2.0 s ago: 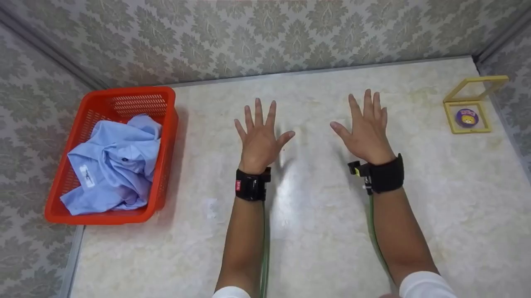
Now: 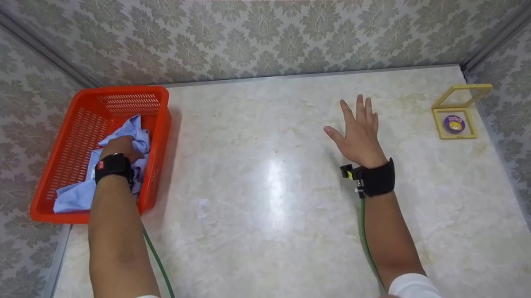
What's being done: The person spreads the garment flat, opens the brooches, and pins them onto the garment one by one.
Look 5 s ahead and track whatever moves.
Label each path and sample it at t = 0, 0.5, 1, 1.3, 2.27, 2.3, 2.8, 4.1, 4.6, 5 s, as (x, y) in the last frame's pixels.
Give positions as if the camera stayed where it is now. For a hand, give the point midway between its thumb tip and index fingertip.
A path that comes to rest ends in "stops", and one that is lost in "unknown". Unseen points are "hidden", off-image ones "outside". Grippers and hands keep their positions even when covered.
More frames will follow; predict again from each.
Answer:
light blue short-sleeved shirt: (112, 166) (112, 159) (121, 121) (154, 108) (270, 139) (272, 140) (288, 147) (301, 155) (310, 155) (310, 155)
left hand: (137, 150) (113, 134) (125, 94) (163, 83) (288, 126) (290, 127) (310, 142) (285, 149) (294, 146) (291, 143)

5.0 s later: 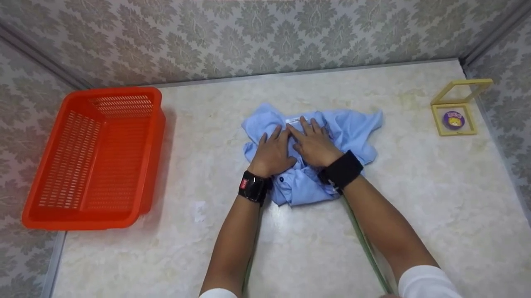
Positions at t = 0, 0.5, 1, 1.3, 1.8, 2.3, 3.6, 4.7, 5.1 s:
light blue short-sleeved shirt: (307, 155) (310, 155) (313, 154) stops
left hand: (288, 142) (287, 142) (284, 146) (282, 149) (274, 149) (243, 130) (242, 119) (211, 134) (206, 135)
right hand: (287, 134) (288, 131) (299, 124) (301, 122) unknown

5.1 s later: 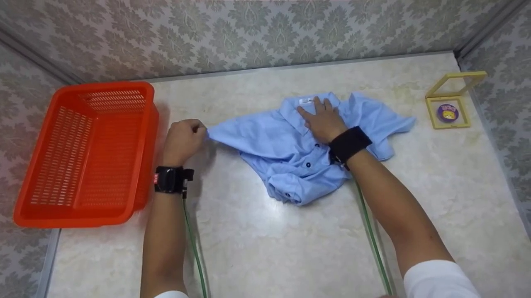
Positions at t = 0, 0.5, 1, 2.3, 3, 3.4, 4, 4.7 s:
left hand: (200, 130) (195, 121) (204, 130) (199, 149) (194, 165) (231, 133) (294, 119) (300, 120)

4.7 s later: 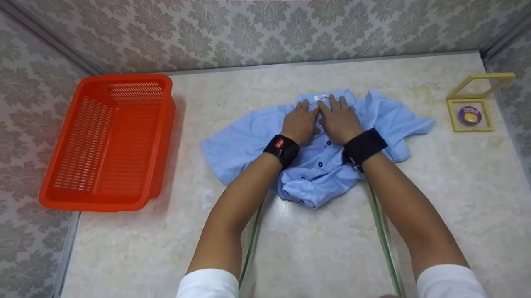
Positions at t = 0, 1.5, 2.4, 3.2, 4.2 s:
right hand: (315, 110) (403, 125) (438, 146) (454, 141) (429, 163)

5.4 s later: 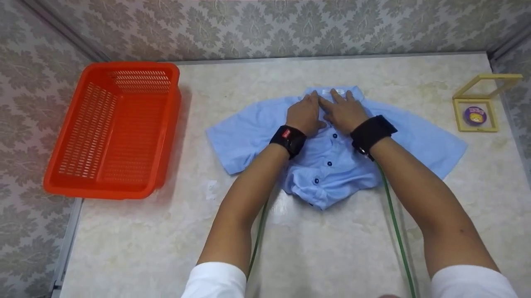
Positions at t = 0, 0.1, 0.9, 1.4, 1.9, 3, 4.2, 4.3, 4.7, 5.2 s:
light blue short-sleeved shirt: (332, 142) (332, 142) (332, 143) (332, 143) (332, 144) (333, 146) (331, 152) stops
left hand: (316, 108) (315, 107) (252, 171) (257, 171) (264, 168) (270, 176) (261, 229) (260, 231) (257, 233) (261, 239)

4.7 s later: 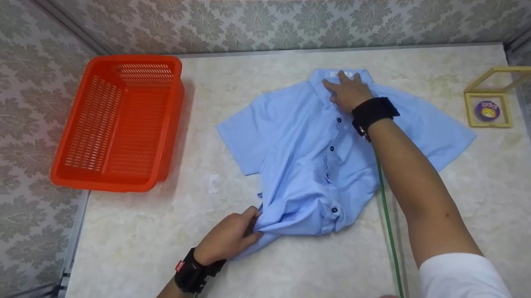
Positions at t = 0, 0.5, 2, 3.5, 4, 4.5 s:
left hand: (258, 227) (262, 233) (276, 140) (335, 105) stops
right hand: (322, 88) (323, 84) (347, 89) (362, 148) (348, 150) (361, 178)

